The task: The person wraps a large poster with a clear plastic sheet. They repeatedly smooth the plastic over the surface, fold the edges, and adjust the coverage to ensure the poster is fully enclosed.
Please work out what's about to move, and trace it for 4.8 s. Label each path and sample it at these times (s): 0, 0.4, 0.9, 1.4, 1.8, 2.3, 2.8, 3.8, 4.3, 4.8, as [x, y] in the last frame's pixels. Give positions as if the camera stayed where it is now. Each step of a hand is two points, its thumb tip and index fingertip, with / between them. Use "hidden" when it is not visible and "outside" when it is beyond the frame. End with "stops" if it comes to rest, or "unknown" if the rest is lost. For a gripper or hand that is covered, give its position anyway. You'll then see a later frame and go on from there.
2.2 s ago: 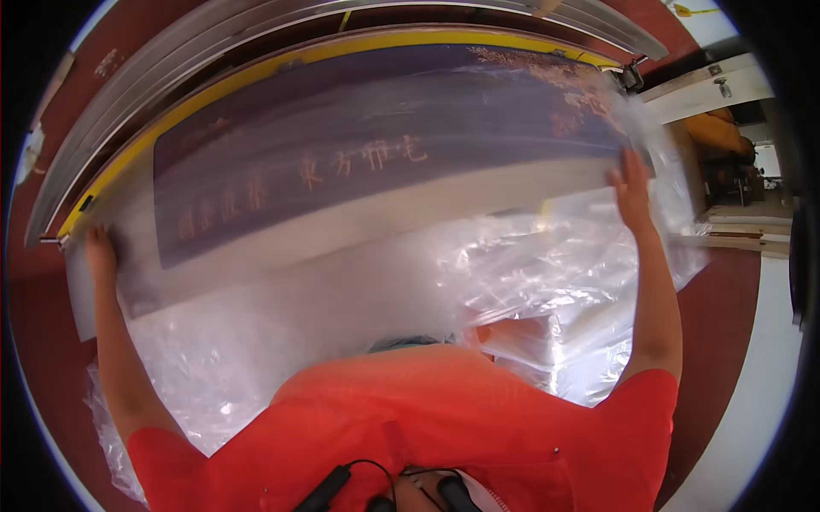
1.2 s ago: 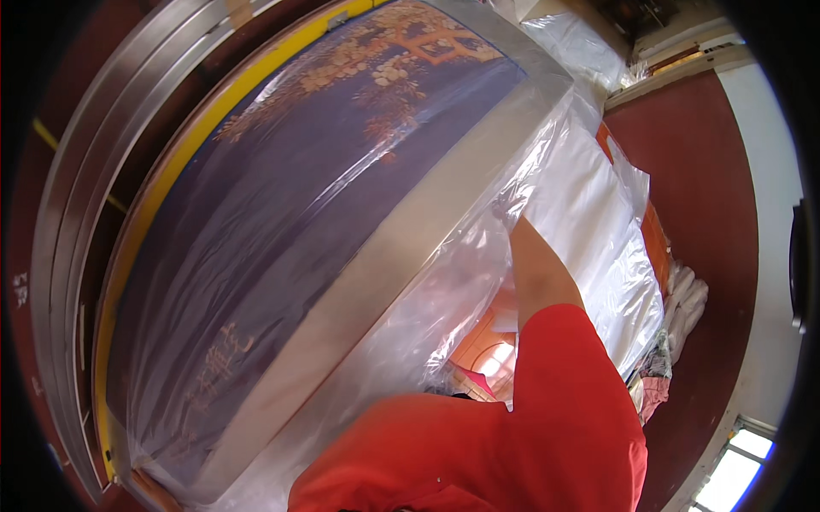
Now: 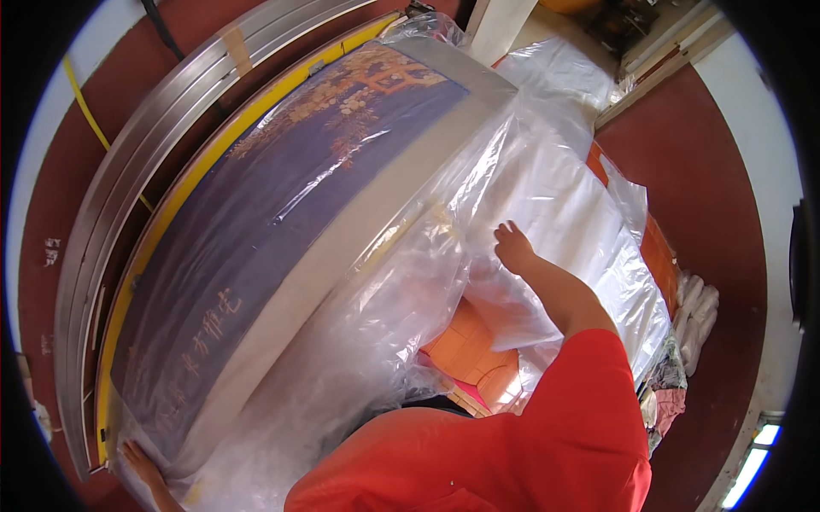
large clear plastic sheet: [340, 288] [343, 315] [296, 435] [266, 433] [280, 354] [233, 439] [241, 424] [245, 429] [245, 401] [254, 394]
left hand: [138, 453]/[127, 440] [121, 428]/[105, 413] outside unknown
right hand: [503, 247]/[504, 247] [479, 295]/[482, 287] [509, 395]/[500, 363] [742, 115]/[748, 88] [364, 287]/[356, 256] [295, 192]/[283, 147] [366, 137]/[353, 105] [385, 111]/[372, 84] [285, 246]/[252, 212] [235, 257]/[209, 211]

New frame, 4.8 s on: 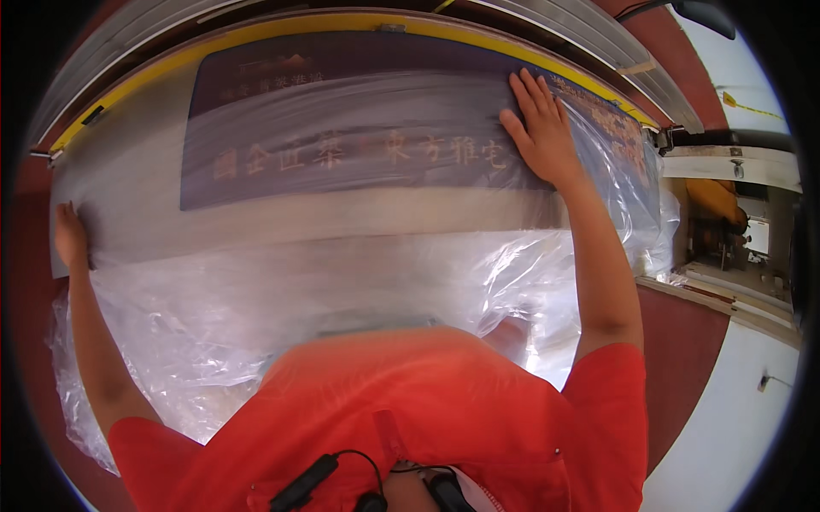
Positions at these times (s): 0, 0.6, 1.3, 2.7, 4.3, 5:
large clear plastic sheet: [359, 224] [345, 227] [362, 167] [416, 203] [361, 221] [362, 234]
left hand: [70, 206]/[69, 210] [42, 271]/[45, 259] [107, 90]/[101, 109] [437, 52]/[418, 52] [90, 173]/[86, 178] [67, 225]/[72, 223]
right hand: [500, 129]/[518, 86] [501, 77]/[510, 77] [561, 59]/[566, 74] [473, 59]/[468, 61] [565, 104]/[570, 106] [558, 111]/[563, 108]

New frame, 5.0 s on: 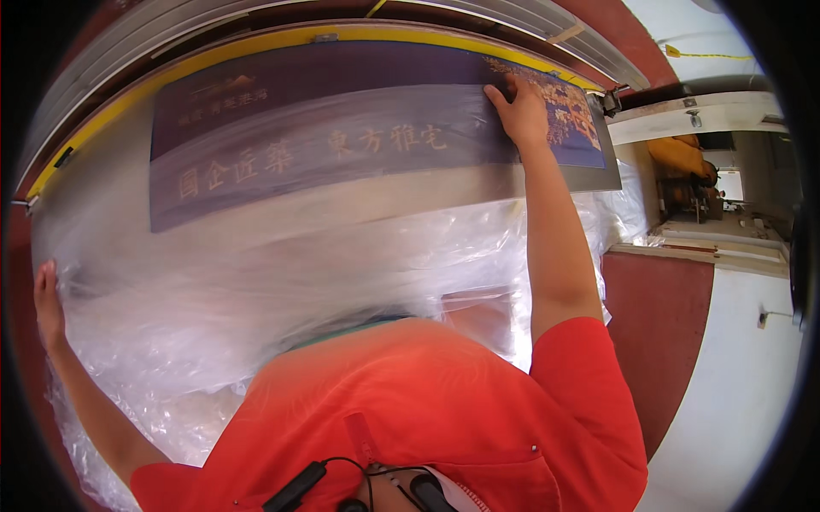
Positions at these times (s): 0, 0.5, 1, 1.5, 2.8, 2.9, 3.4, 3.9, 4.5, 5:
large clear plastic sheet: [320, 237] [282, 211] [248, 200] [244, 204] [300, 235] [310, 235] [362, 243] [380, 276] [368, 293] [304, 313]
left hand: [48, 269]/[52, 267] [43, 210]/[48, 210] [64, 144]/[72, 158] [71, 141]/[78, 144] unknown
right hand: [496, 91]/[501, 87] [503, 74]/[505, 82] [515, 46]/[507, 55] [524, 45]/[512, 53] [718, 138]/[738, 129] [659, 131]/[681, 110] [302, 242]/[281, 240] [360, 277]/[357, 276] [459, 112]/[476, 93] [460, 350]/[441, 348]

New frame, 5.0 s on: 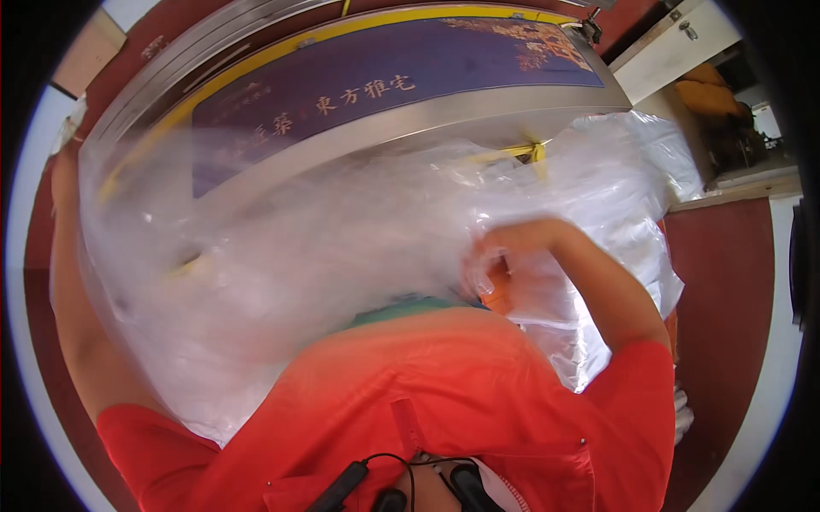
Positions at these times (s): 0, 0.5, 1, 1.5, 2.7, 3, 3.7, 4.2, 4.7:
large clear plastic sheet: [320, 250] [419, 146] [350, 166] [286, 232] [316, 235] [332, 178] [367, 198] [353, 196] [348, 178]
left hand: [76, 153]/[70, 151] [132, 193]/[127, 199] [116, 235]/[113, 237] [119, 212]/[118, 219] [121, 215]/[119, 221] [120, 218]/[116, 223] [118, 231]/[115, 237] [100, 301]/[93, 288] [97, 234]/[98, 239]

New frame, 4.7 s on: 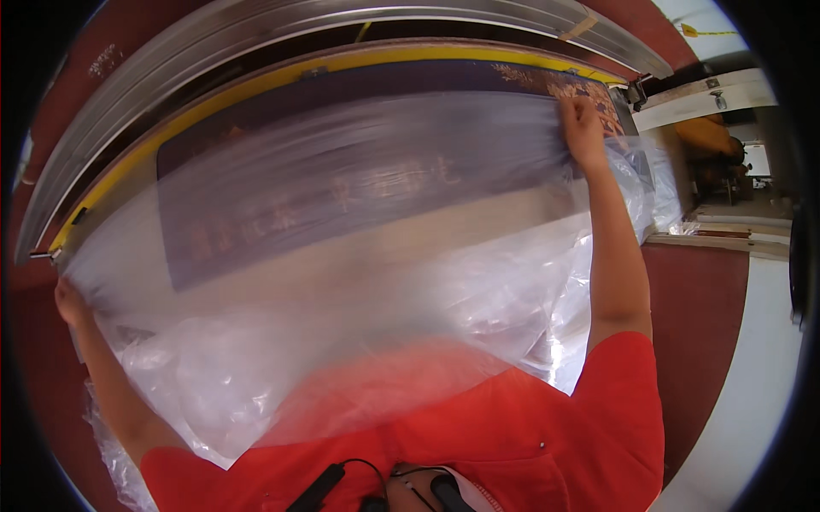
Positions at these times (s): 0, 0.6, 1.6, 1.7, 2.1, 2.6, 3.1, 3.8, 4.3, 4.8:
large clear plastic sheet: [352, 256] [339, 217] [348, 257] [368, 252] [410, 261] [359, 292] [327, 275] [286, 301] [287, 313] [345, 288]
left hand: [61, 278]/[62, 279] [61, 221]/[72, 219] [51, 305]/[49, 301] [108, 182]/[107, 182] [416, 87]/[402, 89] [81, 358]/[83, 362] [78, 235]/[75, 239] [84, 275]/[83, 278] [87, 264]/[86, 265] [85, 256]/[81, 256]
right hand: [566, 102]/[568, 103] [566, 55]/[568, 68] [450, 79]/[450, 86] [467, 87]/[466, 93] [452, 102]/[454, 102] [481, 244]/[484, 232] [720, 172]/[725, 141] [371, 114]/[359, 104] [191, 413]/[194, 412] [614, 251]/[610, 245]

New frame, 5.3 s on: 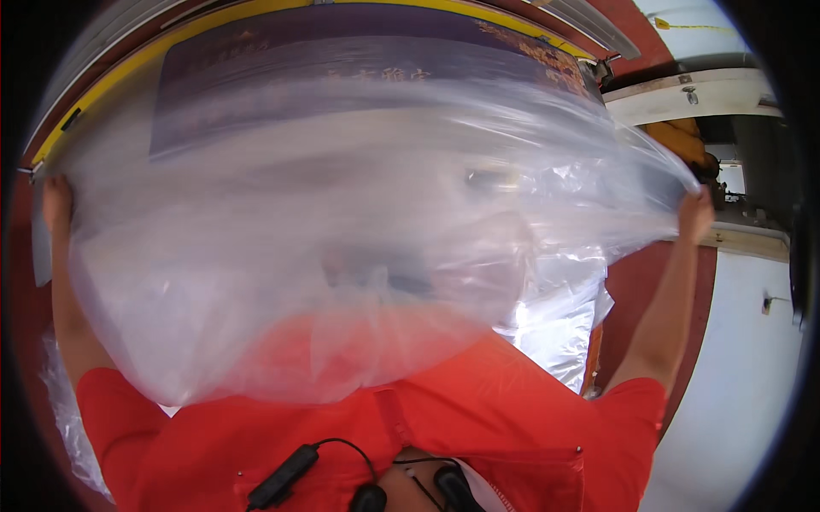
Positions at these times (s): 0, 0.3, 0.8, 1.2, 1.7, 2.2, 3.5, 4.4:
large clear plastic sheet: [359, 224] [359, 196] [341, 195] [334, 194] [330, 161] [328, 136] [347, 160] [318, 225]
left hand: [56, 180]/[53, 184] [52, 188]/[49, 196] [50, 210]/[48, 218] [43, 237]/[43, 240] unknown
right hand: [689, 181]/[693, 176] [554, 121]/[575, 83] [507, 114]/[521, 84] [508, 84]/[512, 78] [524, 59]/[521, 64] [516, 23]/[524, 35] [421, 30]/[422, 36] [480, 175]/[461, 160]

